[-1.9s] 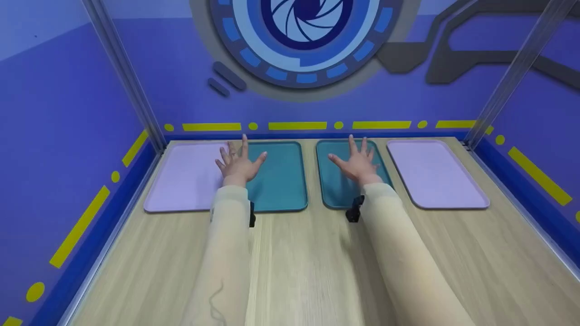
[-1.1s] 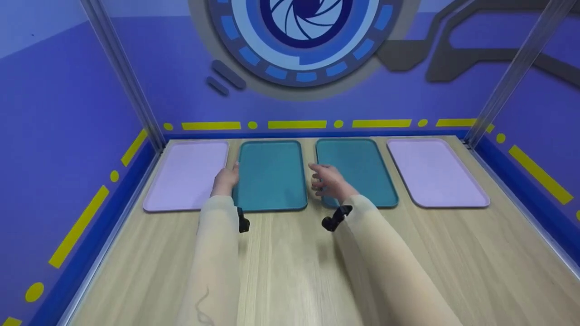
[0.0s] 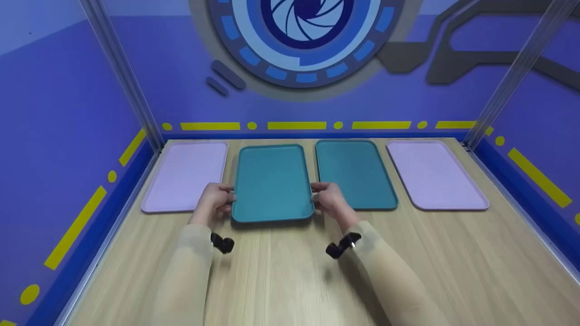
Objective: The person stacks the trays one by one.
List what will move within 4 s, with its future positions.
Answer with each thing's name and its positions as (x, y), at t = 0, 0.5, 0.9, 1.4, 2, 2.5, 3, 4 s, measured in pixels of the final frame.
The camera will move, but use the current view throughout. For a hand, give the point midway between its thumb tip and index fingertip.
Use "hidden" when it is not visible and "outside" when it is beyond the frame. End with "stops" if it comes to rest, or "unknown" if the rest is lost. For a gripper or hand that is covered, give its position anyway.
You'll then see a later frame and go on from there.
teal tray: (272, 182) (271, 200) stops
left hand: (239, 196) (235, 214) (236, 215) (234, 215) (235, 215) (234, 216) (233, 214) (294, 183)
right hand: (315, 195) (315, 213) (314, 215) (315, 216) (314, 217) (314, 217) (315, 215) (366, 182)

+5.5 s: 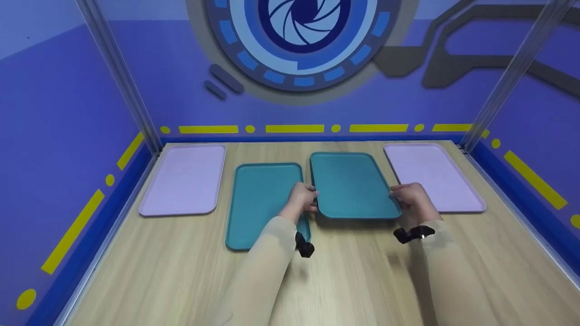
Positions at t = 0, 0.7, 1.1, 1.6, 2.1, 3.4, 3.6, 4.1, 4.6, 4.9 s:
teal tray: (353, 184) (341, 186) (319, 186) (289, 192) (271, 198) (269, 203) stops
left hand: (320, 194) (306, 196) (284, 197) (253, 205) (234, 213) (230, 216) (231, 217) (233, 218) (232, 217) (221, 214)
right hand: (392, 196) (382, 197) (361, 198) (332, 202) (313, 207) (311, 213) stops

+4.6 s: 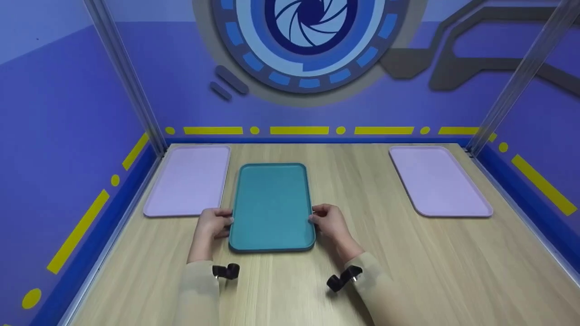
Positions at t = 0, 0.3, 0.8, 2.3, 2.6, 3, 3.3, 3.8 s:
lilac tray: (188, 181) (188, 181) (188, 181) (187, 202) (186, 206) (187, 210) (189, 208) (203, 199)
left hand: (236, 219) (225, 215) (157, 203) (145, 226) (143, 223) (148, 226) (150, 226) (168, 219)
right hand: (315, 216) (314, 214) (287, 201) (221, 221) (224, 220) (232, 222) (233, 221) (248, 213)

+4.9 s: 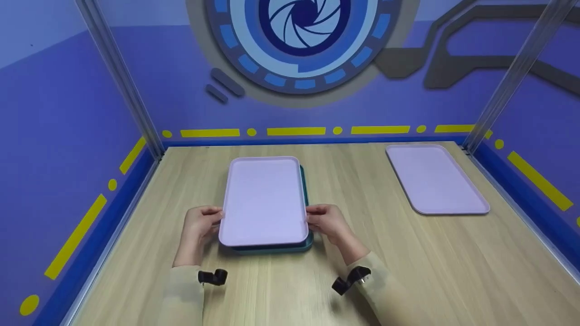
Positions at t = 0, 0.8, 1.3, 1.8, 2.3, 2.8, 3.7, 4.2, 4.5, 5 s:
right hand: (307, 217) (314, 224) (314, 225) (314, 224) (315, 223) (315, 223) (394, 194) (413, 197) (412, 197) (402, 203)

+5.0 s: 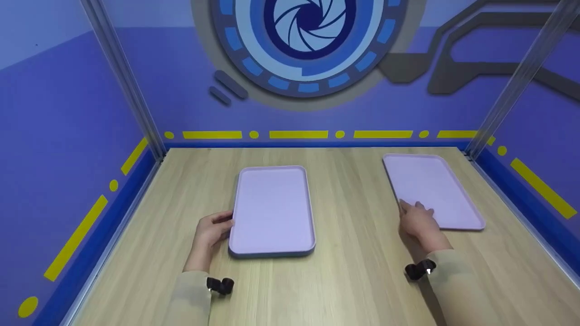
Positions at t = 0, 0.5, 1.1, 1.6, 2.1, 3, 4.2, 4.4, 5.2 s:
lilac tray: (430, 190) (412, 200) (394, 209) (392, 210) (392, 210) (392, 213) (385, 213) (379, 210) (330, 198)
left hand: (237, 220) (237, 220) (237, 220) (235, 215) (323, 223) (352, 227) (348, 224) (341, 221) (292, 210)
right hand: (404, 208) (383, 221) (363, 235) (369, 229) (421, 207) (430, 222) (425, 228) (420, 223) (373, 209)

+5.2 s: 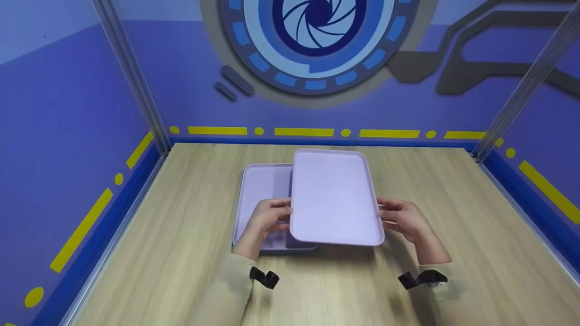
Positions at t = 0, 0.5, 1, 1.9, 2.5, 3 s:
lilac tray: (334, 197) (301, 192) (282, 197) (277, 203) (277, 204) hidden
left hand: (296, 208) (263, 206) (245, 211) (240, 217) (241, 220) unknown
right hand: (378, 209) (346, 205) (325, 209) (319, 214) (319, 214) unknown

